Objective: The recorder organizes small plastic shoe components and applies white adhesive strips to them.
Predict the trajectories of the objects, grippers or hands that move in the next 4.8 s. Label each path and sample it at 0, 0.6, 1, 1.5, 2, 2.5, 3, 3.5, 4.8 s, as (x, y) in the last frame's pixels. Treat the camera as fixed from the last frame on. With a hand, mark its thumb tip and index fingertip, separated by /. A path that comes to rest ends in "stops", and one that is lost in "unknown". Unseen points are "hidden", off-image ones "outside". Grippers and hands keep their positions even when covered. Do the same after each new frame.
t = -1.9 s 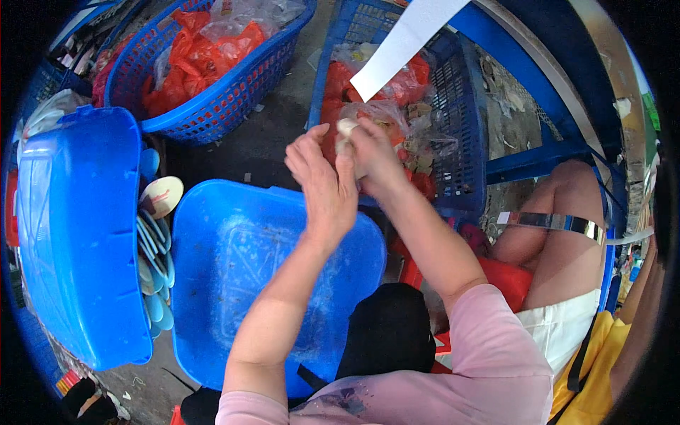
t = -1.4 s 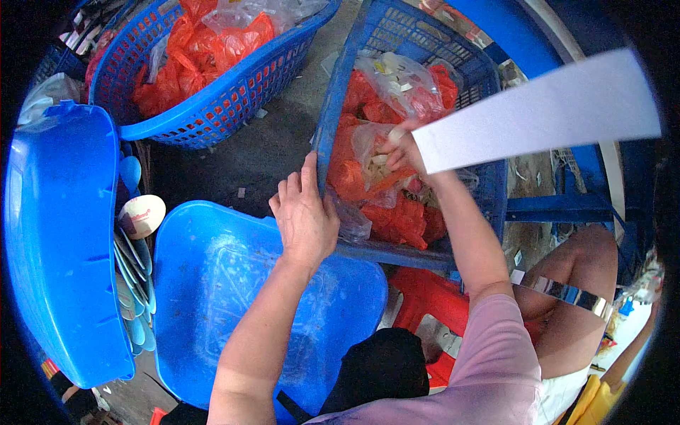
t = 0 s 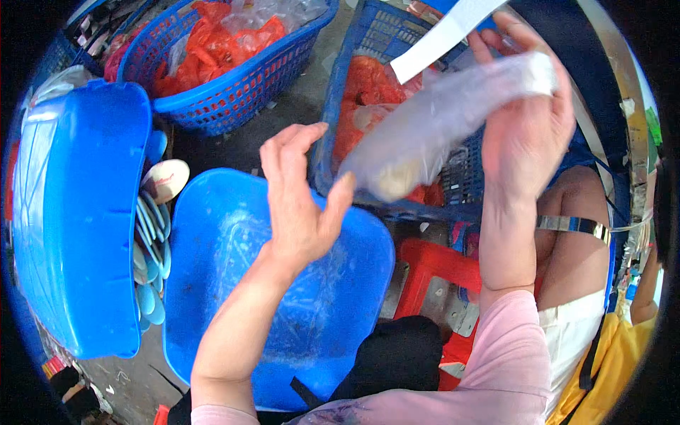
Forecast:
clear plastic bag with black lettering: (430, 127) (246, 314) (249, 315) (240, 307) (241, 310) (236, 325) stops
handful of cream plastic shoe heels: hidden hidden hidden (244, 297) (244, 297) (239, 302) (217, 293) (228, 309) (226, 323)
left hand: (344, 182)/(314, 125) (247, 328)/(247, 322) (240, 343)/(241, 338) (233, 351)/(227, 334) (235, 335)/(233, 326) (242, 313)/(229, 291) (218, 303)/(213, 286) (232, 307)/(236, 298) (228, 314)/(230, 302)
right hand: (529, 63)/(505, 27) (278, 311)/(269, 308) (281, 334)/(269, 334) (250, 275)/(236, 271) (251, 276)/(248, 276) (235, 292)/(219, 296) (257, 277)/(243, 269) (253, 287)/(249, 286) (239, 289)/(231, 290)

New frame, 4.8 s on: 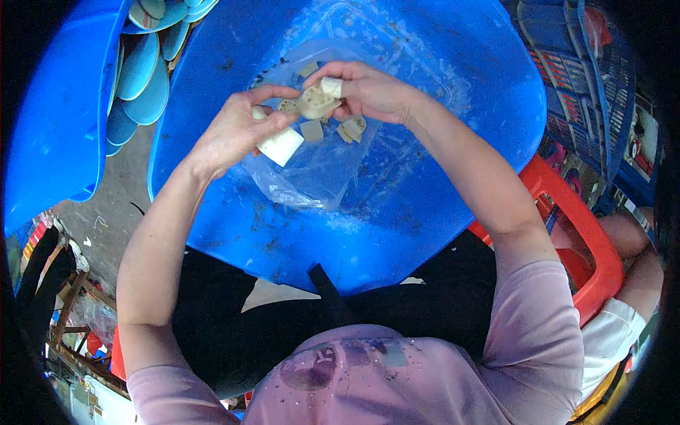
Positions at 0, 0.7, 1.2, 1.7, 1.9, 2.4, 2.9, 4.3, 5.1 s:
handful of cream plastic shoe heels: (276, 136) (256, 109) (265, 116) (259, 140) (261, 141) (275, 129) (278, 97) (254, 108) (248, 106)
left hand: (292, 118)/(297, 102) (259, 93)/(264, 88) (273, 108)/(282, 90) (259, 142)/(263, 130) (259, 141)/(266, 127) (283, 128)/(289, 108) (277, 86)/(289, 66) (251, 92)/(267, 79) (246, 90)/(262, 75)
right hand: (321, 86)/(304, 85) (319, 80)/(312, 65) (341, 70)/(336, 64) (331, 113)/(313, 104) (339, 107)/(315, 95) (325, 85)/(302, 73) (291, 69)/(281, 59) (307, 118)/(302, 106) (300, 95)/(302, 76)

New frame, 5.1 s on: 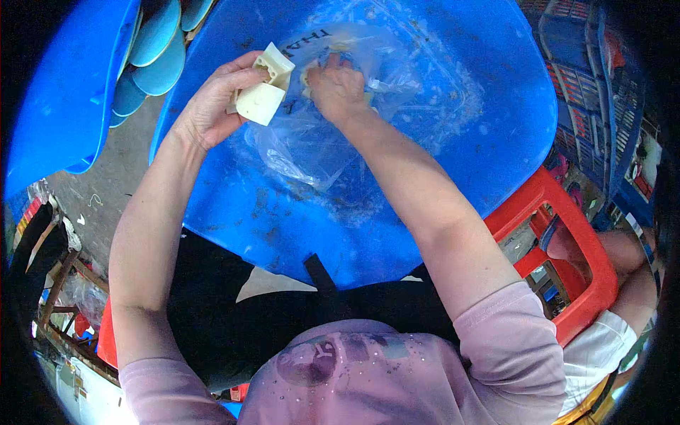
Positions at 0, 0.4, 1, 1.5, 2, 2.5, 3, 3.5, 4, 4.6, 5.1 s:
handful of cream plastic shoe heels: (263, 87) (259, 80) (295, 103) (266, 84) (273, 67) (299, 48) (264, 66) (262, 67) (253, 79) (274, 75) (287, 71)
left hand: (264, 69)/(280, 57) (252, 45)/(283, 47) (298, 80)/(312, 72) (264, 51)/(292, 51) (262, 32)/(294, 31) (269, 25)/(304, 13) (241, 60)/(279, 39) (237, 73)/(268, 54) unknown
right hand: (313, 83)/(316, 65) (329, 76)/(322, 52) (341, 62)/(331, 62) (355, 56)/(335, 51) (343, 37)/(315, 28) (322, 18)/(299, 17) (262, 109)/(251, 92) (249, 132)/(227, 111) (247, 100)/(229, 63) (318, 45)/(304, 34) (327, 36)/(336, 30)

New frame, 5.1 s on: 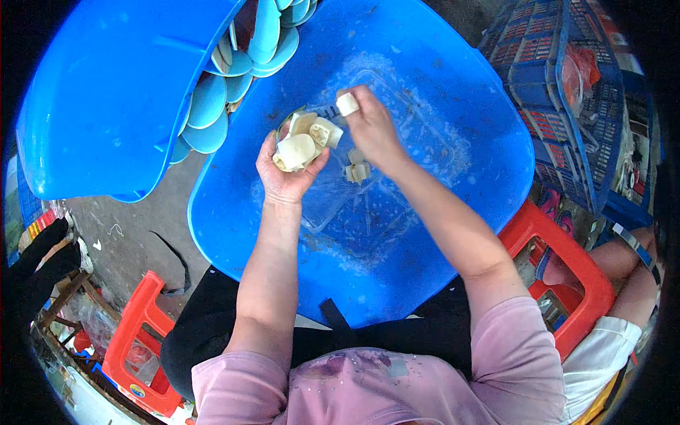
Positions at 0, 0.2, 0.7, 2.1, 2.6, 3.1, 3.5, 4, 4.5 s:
clear plastic bag with black lettering: (335, 170) (335, 170) (335, 170) (386, 141) (379, 132) (577, 79) (570, 27) (570, 27) hidden
handful of cream plastic shoe heels: (304, 140) (277, 143) (261, 139) (273, 136) (283, 126) (301, 125) (283, 208) (259, 269) (275, 361)
dark blue rectangular slotted crate: (555, 101) (555, 101) (555, 101) (555, 101) (555, 101) (555, 101) (555, 101) (563, 62) (562, 52)
left hand: (268, 134)/(289, 121) (243, 136)/(262, 123) (227, 136)/(245, 118) (240, 129)/(261, 110) (251, 116)/(270, 99) (265, 103)/(289, 91) (246, 182)/(268, 171) (215, 257)/(245, 237) (235, 348)/(261, 320)
right hand: (336, 113)/(342, 106) (378, 144)/(369, 115) (341, 185)/(316, 177) (425, 158)/(415, 134) (427, 134)/(420, 121) unknown

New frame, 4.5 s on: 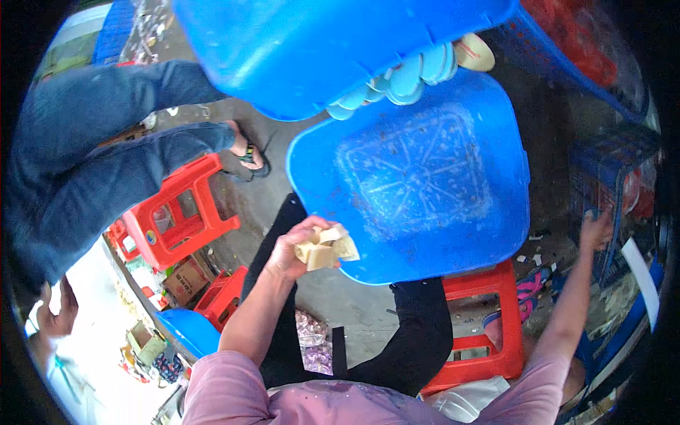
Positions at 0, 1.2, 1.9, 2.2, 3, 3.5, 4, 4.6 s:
handful of cream plastic shoe heels: (325, 248) (133, 305) (70, 219) (50, 162) hidden (57, 70) (60, 87) (59, 120)
dark blue rectangular slotted crate: (614, 197) outside hidden hidden hidden hidden hidden hidden
left hand: (312, 231)/(331, 225) (126, 300)/(128, 294) (68, 221)/(67, 211) (49, 161)/(51, 149) unknown
right hand: (596, 219)/(611, 214) (203, 318)/(205, 299) (61, 205)/(70, 200) (47, 154)/(51, 148) unknown

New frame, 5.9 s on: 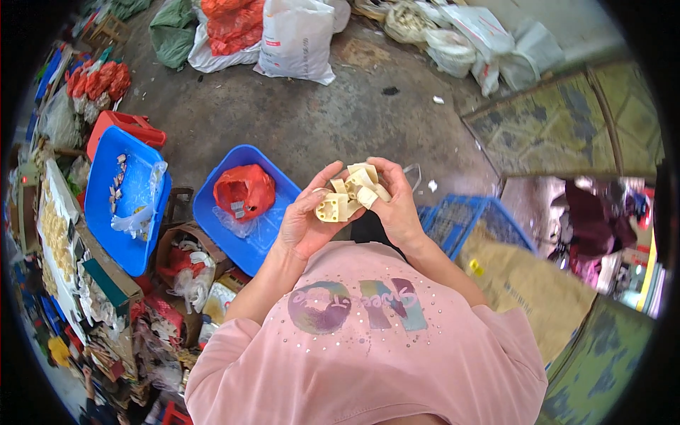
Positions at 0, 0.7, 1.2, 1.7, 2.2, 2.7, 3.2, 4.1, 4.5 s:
handful of cream plastic shoe heels: (348, 193) (197, 35) (128, 38) (85, 69) (63, 90) (48, 124) (33, 176) (32, 198) (30, 209)
left hand: (319, 188)/(339, 165) (179, 37)/(192, 34) (119, 39)/(123, 43) (80, 75)/(83, 75) (60, 97)/(61, 95) (47, 130)/(48, 133) (31, 184)/(34, 183) (34, 207)/(34, 209) (35, 198)/(34, 201)
right hand: (361, 190)/(367, 163) (207, 19)/(207, 21) (131, 32)/(130, 35) (84, 72)/(81, 71) (66, 90)/(62, 93) (49, 121)/(46, 130) (33, 176)/(33, 179) (32, 200)/(32, 197) (30, 212)/(29, 209)

